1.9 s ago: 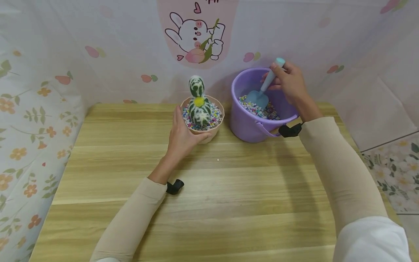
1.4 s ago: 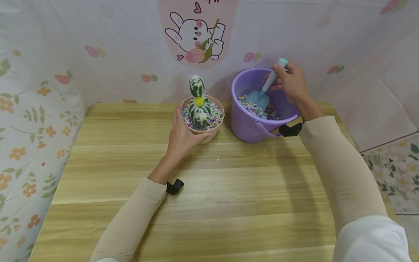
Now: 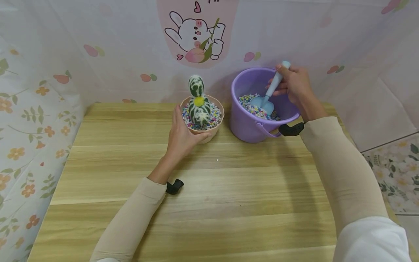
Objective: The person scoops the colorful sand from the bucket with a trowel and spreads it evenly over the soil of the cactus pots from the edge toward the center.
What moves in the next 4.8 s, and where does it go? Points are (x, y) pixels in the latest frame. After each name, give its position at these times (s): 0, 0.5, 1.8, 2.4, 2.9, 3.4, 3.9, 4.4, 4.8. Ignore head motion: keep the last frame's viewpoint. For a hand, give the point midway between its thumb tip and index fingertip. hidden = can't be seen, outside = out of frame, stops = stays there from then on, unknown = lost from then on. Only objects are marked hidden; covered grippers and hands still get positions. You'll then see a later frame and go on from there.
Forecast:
light blue plastic trowel: (270, 92) (270, 91) (273, 85) (278, 84) (277, 87) (269, 93) (262, 95) (253, 93) (250, 90)
right hand: (278, 68) (280, 67) (297, 62) (309, 61) (309, 64) (303, 71) (294, 75) (283, 71) (279, 66)

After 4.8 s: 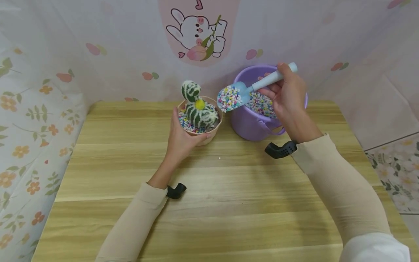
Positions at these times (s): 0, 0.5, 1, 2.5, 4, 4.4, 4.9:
light blue plastic trowel: (253, 88) (250, 88) (252, 85) (250, 84) (249, 83) (248, 84) (245, 83)
right hand: (282, 63) (279, 61) (280, 59) (277, 56) (274, 54) (270, 55) (263, 55)

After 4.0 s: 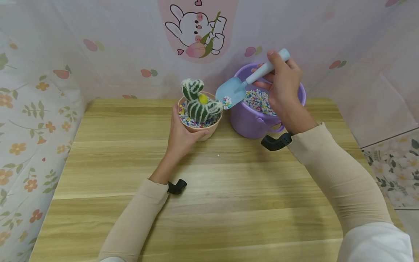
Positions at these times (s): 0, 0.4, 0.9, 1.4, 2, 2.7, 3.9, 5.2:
light blue plastic trowel: (248, 81) (247, 81) (244, 80) (254, 72) (285, 66) (282, 79) (272, 88) (275, 89)
right hand: (273, 52) (269, 53) (263, 52) (280, 41) (320, 36) (303, 50) (284, 64) (292, 62)

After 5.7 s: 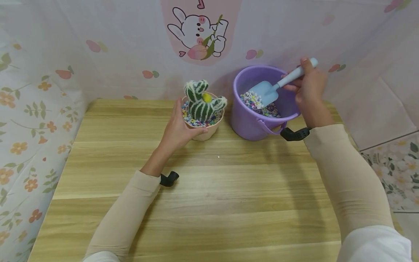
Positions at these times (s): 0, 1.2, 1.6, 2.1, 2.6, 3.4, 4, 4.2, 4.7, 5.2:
light blue plastic trowel: (278, 85) (281, 84) (270, 85) (266, 85) (263, 86) (259, 88) (254, 86) (253, 87) (252, 85) (250, 84)
right hand: (304, 59) (313, 61) (300, 61) (295, 60) (293, 60) (287, 59) (282, 57) (282, 57) (279, 55) (276, 55)

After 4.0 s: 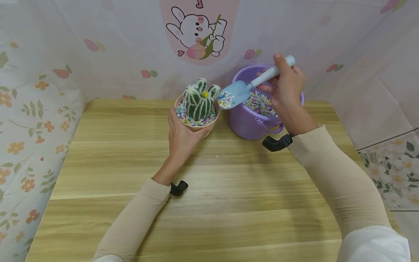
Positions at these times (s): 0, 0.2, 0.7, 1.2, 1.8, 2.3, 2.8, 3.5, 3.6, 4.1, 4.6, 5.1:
light blue plastic trowel: (253, 84) (252, 85) (251, 83) (249, 82) (247, 81) (246, 80) (252, 75) (272, 65) (275, 64) (278, 70) (274, 76) (269, 85)
cactus in a peach pot: (197, 111) (197, 111) (197, 111) (197, 111) (197, 111) (197, 111) (198, 110) (198, 106) (198, 106) (198, 103) (199, 102) (200, 100)
right hand: (279, 56) (279, 55) (276, 54) (274, 54) (269, 51) (266, 51) (275, 44) (304, 32) (306, 31) (304, 35) (291, 43) (283, 54)

